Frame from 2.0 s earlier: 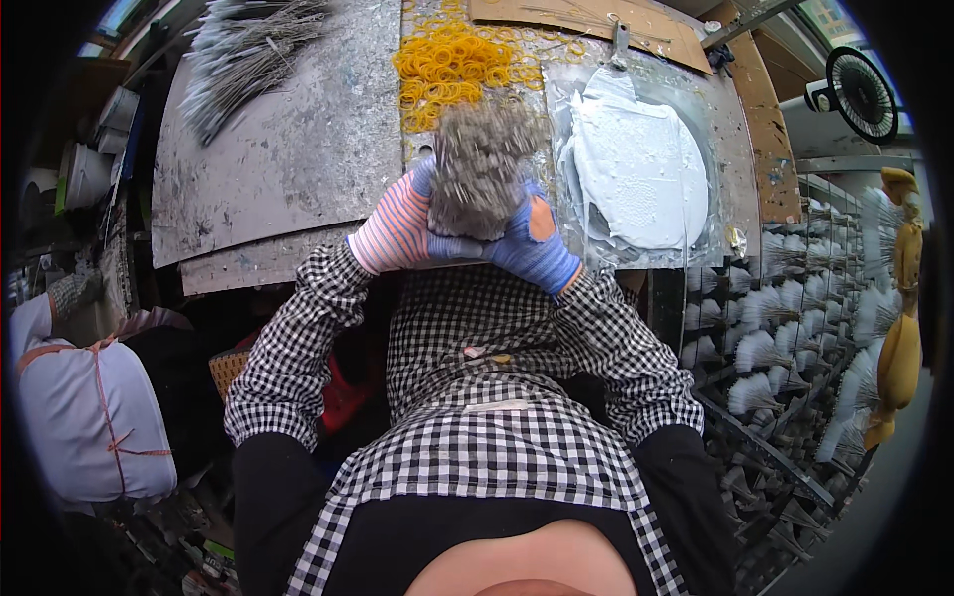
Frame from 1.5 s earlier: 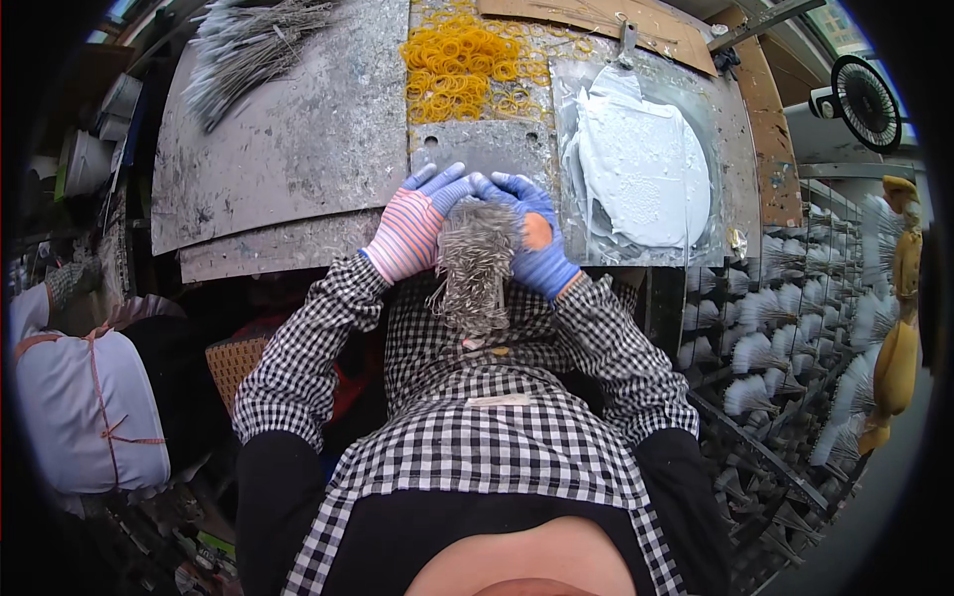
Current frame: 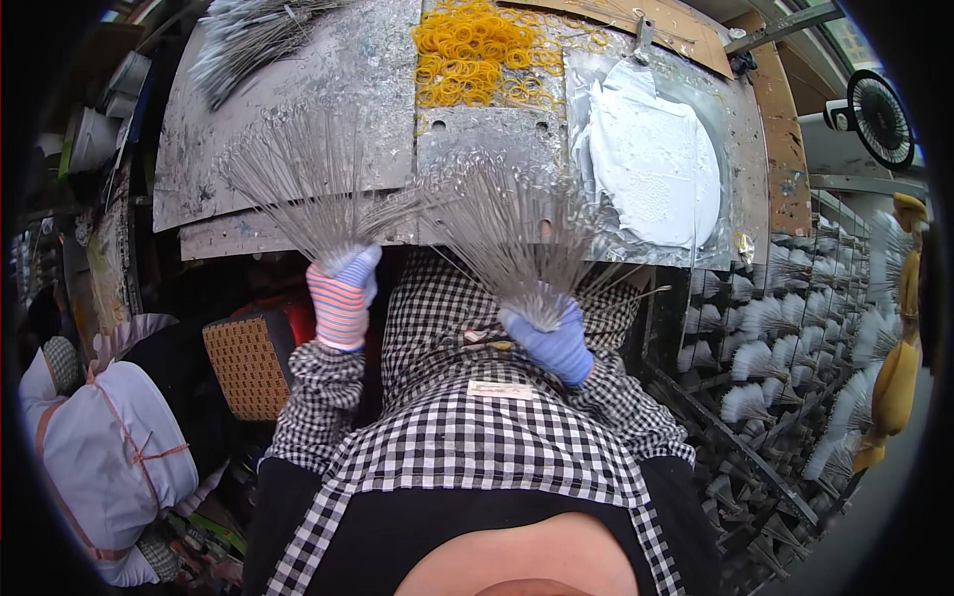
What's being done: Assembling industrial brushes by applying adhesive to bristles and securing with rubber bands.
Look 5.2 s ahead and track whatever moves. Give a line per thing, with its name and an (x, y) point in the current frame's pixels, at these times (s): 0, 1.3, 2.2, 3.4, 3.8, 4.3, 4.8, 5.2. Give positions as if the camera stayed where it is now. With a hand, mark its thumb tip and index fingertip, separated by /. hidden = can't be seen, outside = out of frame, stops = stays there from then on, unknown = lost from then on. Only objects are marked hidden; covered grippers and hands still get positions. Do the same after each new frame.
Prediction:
bundle of thin wire brushes with white bristle tips: (514, 241) (487, 227) (487, 249) (548, 126) hidden hidden hidden (481, 160)
left hand: (387, 258)/(385, 256) (476, 289)/(506, 274) (485, 343)/(486, 294) (574, 159)/(561, 98) (559, 131)/(554, 119) (523, 154)/(520, 142) (506, 162)/(503, 130) (527, 187)/(508, 147)
right hand: (502, 311)/(499, 296) (462, 331)/(473, 268) (479, 329)/(473, 314) (614, 14)/outside (353, 265)/(313, 150) (383, 242)/(345, 138) (374, 223)/(337, 13) (455, 213)/(463, 153)

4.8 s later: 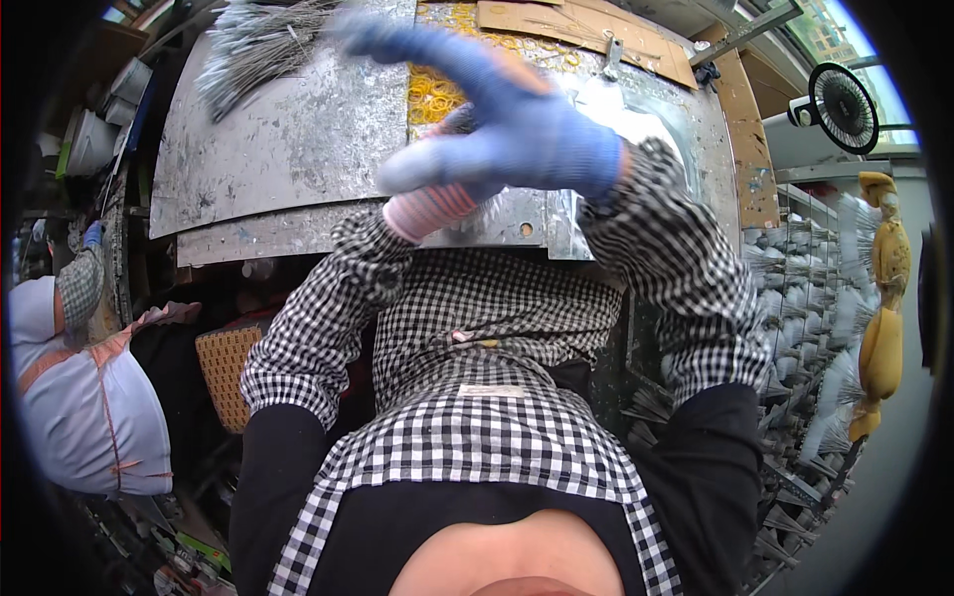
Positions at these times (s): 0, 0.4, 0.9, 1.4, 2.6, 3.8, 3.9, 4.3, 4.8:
bundle of thin wire brushes with white bristle tips: hidden (472, 169) (451, 209) (468, 251) (462, 241) (447, 308) (458, 301) (474, 281) (492, 164)
left hand: (497, 167)/(494, 141) (514, 191)/(497, 156) (511, 253)/(493, 219) (481, 319)/(486, 278) (489, 299)/(495, 283) (462, 324)/(469, 242) (460, 310)/(468, 231) (520, 288)/(530, 217) (534, 164)/(510, 115)
right hand: (401, 205)/(375, 32) (448, 218)/(455, 164) (449, 280)/(476, 195) (466, 340)/(459, 321) (453, 329)/(448, 307) (461, 369)/(448, 331) (463, 371)/(449, 330) (473, 301)/(490, 215) (444, 204)/(469, 167)

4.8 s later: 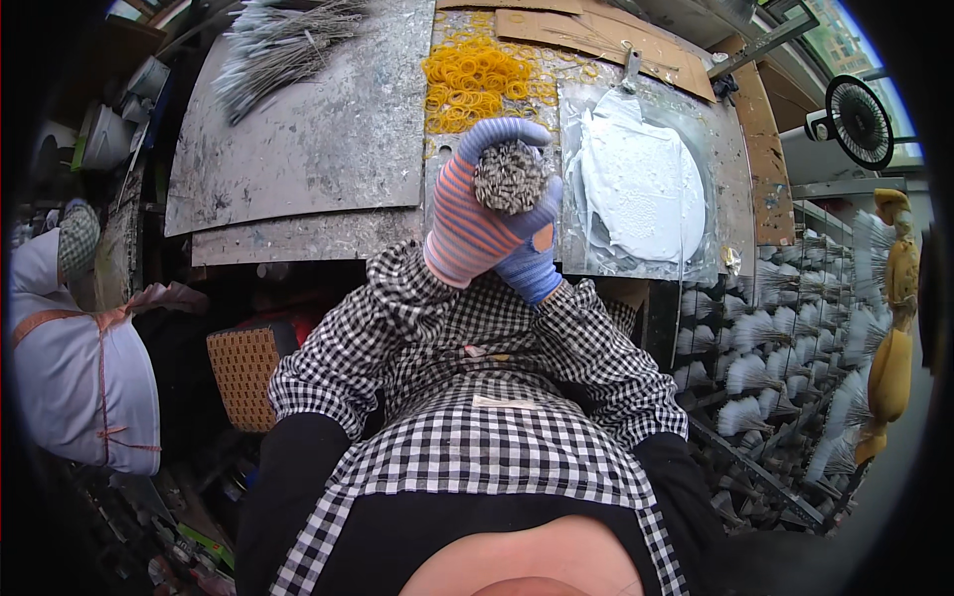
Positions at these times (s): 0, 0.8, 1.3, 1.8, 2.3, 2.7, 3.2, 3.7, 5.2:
bundle of thin wire brushes with white bristle tips: (510, 177) (514, 194) (515, 165) (469, 172) (418, 183) (373, 194) (435, 171) (515, 165) hidden
left hand: (551, 180)/(528, 129) (565, 189)/(562, 152) (565, 182)/(552, 135) (562, 201)/(556, 150) (529, 183)/(523, 153) (327, 142)/(313, 128) (479, 160)/(468, 144) (543, 181)/(534, 151) (602, 210)/(631, 203)
right hand: (461, 216)/(487, 178) (468, 201)/(492, 153) (466, 213)/(496, 162) (391, 174)/(384, 87) (387, 171)/(376, 147) (419, 486)/(411, 472) (516, 303)/(538, 286) (471, 207)/(474, 164) (499, 202)/(516, 166)

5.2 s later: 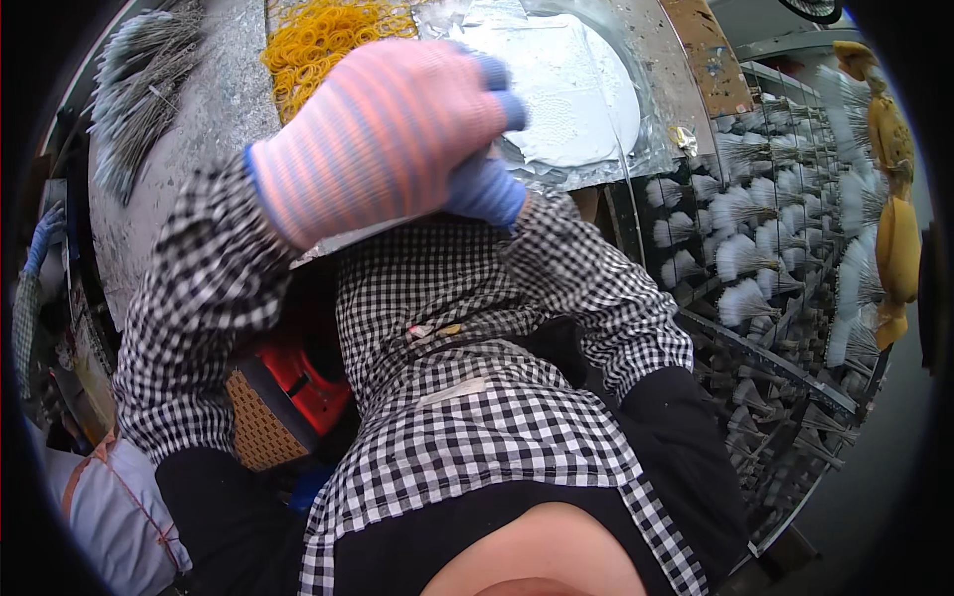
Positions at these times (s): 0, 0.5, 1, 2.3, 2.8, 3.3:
left hand: (471, 137)/(508, 115) (591, 111)/(621, 106) (590, 113)/(614, 108) (605, 111)/(615, 108) (612, 113)/(616, 110) (620, 104)/(618, 101)
right hand: (382, 164)/(386, 117) (532, 105)/(536, 87) (534, 112)/(534, 87) (532, 111)/(536, 92) (533, 113)/(532, 92) (537, 109)/(535, 81)

